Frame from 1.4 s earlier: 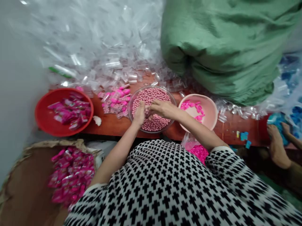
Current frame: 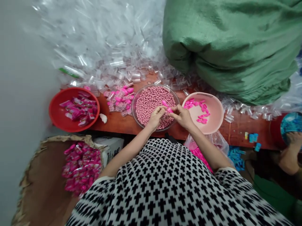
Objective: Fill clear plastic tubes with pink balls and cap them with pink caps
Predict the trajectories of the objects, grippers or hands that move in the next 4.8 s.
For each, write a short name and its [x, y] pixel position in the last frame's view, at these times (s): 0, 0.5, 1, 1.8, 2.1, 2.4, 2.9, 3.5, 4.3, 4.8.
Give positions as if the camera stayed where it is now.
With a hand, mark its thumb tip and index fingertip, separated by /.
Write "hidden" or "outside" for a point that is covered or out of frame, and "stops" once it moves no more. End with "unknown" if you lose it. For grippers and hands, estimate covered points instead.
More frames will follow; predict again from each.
clear plastic tube: [165, 111] [154, 110] [151, 110] [143, 109] [145, 108] [143, 110] [121, 99] hidden hidden hidden
pink cap: [167, 106] [154, 102] [152, 105] [145, 104] [144, 102] [141, 105] [119, 94] hidden hidden hidden
left hand: [167, 109]/[167, 109] [154, 113]/[155, 108] [153, 110]/[154, 107] [141, 108]/[145, 105] [144, 105]/[145, 103] [142, 106]/[142, 106] [119, 105]/[116, 101] [139, 106]/[139, 102] [156, 111]/[157, 109] [155, 102]/[156, 101]
right hand: [168, 114]/[170, 112] [157, 109]/[156, 102] [154, 110]/[156, 110] [150, 109]/[141, 101] [145, 112]/[142, 97] [142, 114]/[138, 101] [122, 104]/[116, 90] [178, 103]/[178, 100] [183, 93]/[185, 90] [156, 100]/[157, 102]

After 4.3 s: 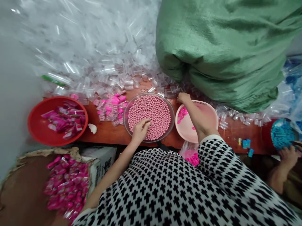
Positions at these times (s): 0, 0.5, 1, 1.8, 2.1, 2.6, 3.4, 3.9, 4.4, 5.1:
clear plastic tube: hidden [149, 115] [155, 117] [145, 122] [151, 125] [153, 125] [157, 125] [164, 126] [160, 127] [154, 128]
pink cap: hidden hidden hidden hidden hidden hidden [195, 127] [171, 124] [166, 130] [157, 126]
left hand: [149, 122]/[151, 120] [148, 114]/[149, 112] [143, 119]/[144, 116] [145, 123]/[146, 118] [150, 127]/[152, 121] [149, 123]/[149, 118] [159, 125]/[157, 120] [165, 125]/[165, 121] [159, 128]/[162, 123] [155, 126]/[158, 123]
right hand: [178, 101]/[180, 97] [149, 112]/[151, 113] [156, 116]/[156, 117] [145, 126]/[145, 116] [152, 128]/[149, 123] [154, 124]/[156, 123] [194, 128]/[195, 128] [173, 124]/[175, 120] [163, 127]/[160, 122] [158, 129]/[153, 124]

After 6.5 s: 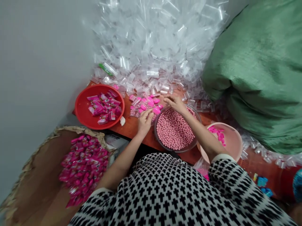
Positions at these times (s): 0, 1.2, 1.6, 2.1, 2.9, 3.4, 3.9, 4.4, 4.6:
clear plastic tube: [163, 99] [174, 127] [179, 127] [177, 129] [187, 138] [182, 134] [191, 139] [196, 143] [194, 144]
pink cap: hidden hidden hidden hidden hidden hidden [219, 144] [196, 137] [194, 137]
left hand: [153, 114]/[154, 110] [168, 125]/[169, 121] [169, 129]/[170, 124] [169, 129]/[170, 122] [188, 139]/[186, 131] [187, 136]/[182, 129] [196, 141]/[192, 135] [198, 145]/[198, 141] [196, 145]/[196, 141]
right hand: [163, 101]/[163, 101] [177, 128]/[175, 126] [181, 128]/[178, 126] [176, 132]/[176, 127] [188, 140]/[185, 135] [207, 140]/[204, 136] [224, 147]/[222, 145] [203, 148]/[199, 142] [198, 146]/[199, 146]

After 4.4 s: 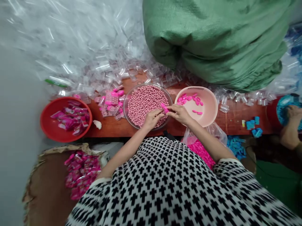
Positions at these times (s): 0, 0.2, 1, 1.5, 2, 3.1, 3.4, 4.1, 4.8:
clear plastic tube: [162, 113] [160, 114] [146, 112] [138, 105] hidden hidden hidden hidden hidden
pink cap: [165, 109] [163, 110] [151, 109] [141, 102] [121, 94] hidden hidden hidden hidden
clear plastic tube: hidden hidden hidden hidden hidden [148, 110] [152, 111] [147, 111] [158, 113]
left hand: [164, 114]/[165, 111] [162, 114]/[163, 112] [148, 111]/[149, 109] [139, 103]/[140, 102] [118, 98]/[119, 97] [146, 112]/[147, 107] [151, 113]/[151, 109] [145, 111]/[144, 108] [160, 111]/[158, 107]
right hand: [165, 114]/[164, 111] [163, 114]/[166, 114] [150, 116]/[145, 104] [138, 111]/[135, 97] [167, 79]/[166, 80] [146, 114]/[146, 107] [152, 114]/[150, 108] [156, 115]/[156, 111] [195, 108]/[197, 105]

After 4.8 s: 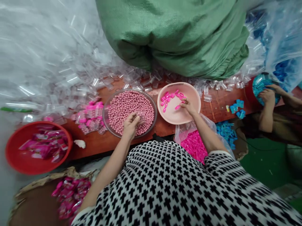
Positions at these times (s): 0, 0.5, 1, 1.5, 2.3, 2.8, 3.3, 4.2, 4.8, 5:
clear plastic tube: [140, 118] [144, 112] [135, 114] [129, 112] [125, 113] [124, 110] [122, 115] [123, 118] [121, 116] [104, 114]
pink cap: [179, 106] [150, 113] [144, 117] [131, 107] [129, 112] [127, 107] [124, 112] [125, 112] [121, 111] [103, 108]
left hand: [140, 116]/[139, 112] [144, 113]/[143, 108] [132, 116]/[134, 109] [128, 114]/[130, 108] [122, 114]/[124, 109] [122, 115]/[124, 110] [123, 114]/[125, 110] [121, 117]/[123, 112] [119, 115]/[122, 111] [101, 114]/[102, 109]
right hand: [179, 104]/[181, 101] [148, 111]/[151, 104] [138, 114]/[137, 107] [134, 109]/[125, 106] [133, 113]/[121, 110] [128, 109]/[124, 104] [125, 114]/[118, 111] [124, 108]/[124, 108] [117, 109]/[118, 114] [135, 89]/[135, 88]

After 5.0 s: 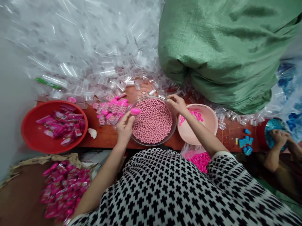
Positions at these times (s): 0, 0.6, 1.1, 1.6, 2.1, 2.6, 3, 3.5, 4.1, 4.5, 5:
clear plastic tube: [134, 117] [120, 117] hidden hidden hidden hidden hidden hidden hidden hidden hidden
pink cap: [135, 111] [122, 113] hidden hidden hidden hidden hidden hidden hidden hidden hidden
clear plastic tube: hidden [171, 98] [148, 122] [155, 125] [157, 126] [158, 126] [165, 124] [167, 131] [164, 134] [165, 136] [160, 131]
pink cap: hidden hidden hidden hidden hidden hidden [197, 113] [170, 129] [167, 132] [168, 134] [162, 129]
left hand: [133, 117]/[132, 111] [122, 114]/[119, 109] [139, 126]/[138, 119] [155, 128]/[154, 121] [159, 130]/[156, 123] [161, 124]/[157, 119] [169, 124]/[166, 120] [170, 132]/[169, 127] [166, 135]/[167, 132] [167, 136]/[169, 132] [161, 131]/[163, 128]
right hand: [167, 101]/[166, 99] [169, 102]/[168, 95] [149, 126]/[145, 121] [157, 130]/[153, 121] [158, 130]/[157, 128] [194, 116]/[192, 116] [198, 116]/[198, 115] [171, 132]/[168, 125] [167, 135]/[168, 135] [169, 137]/[167, 134] [162, 133]/[160, 131]

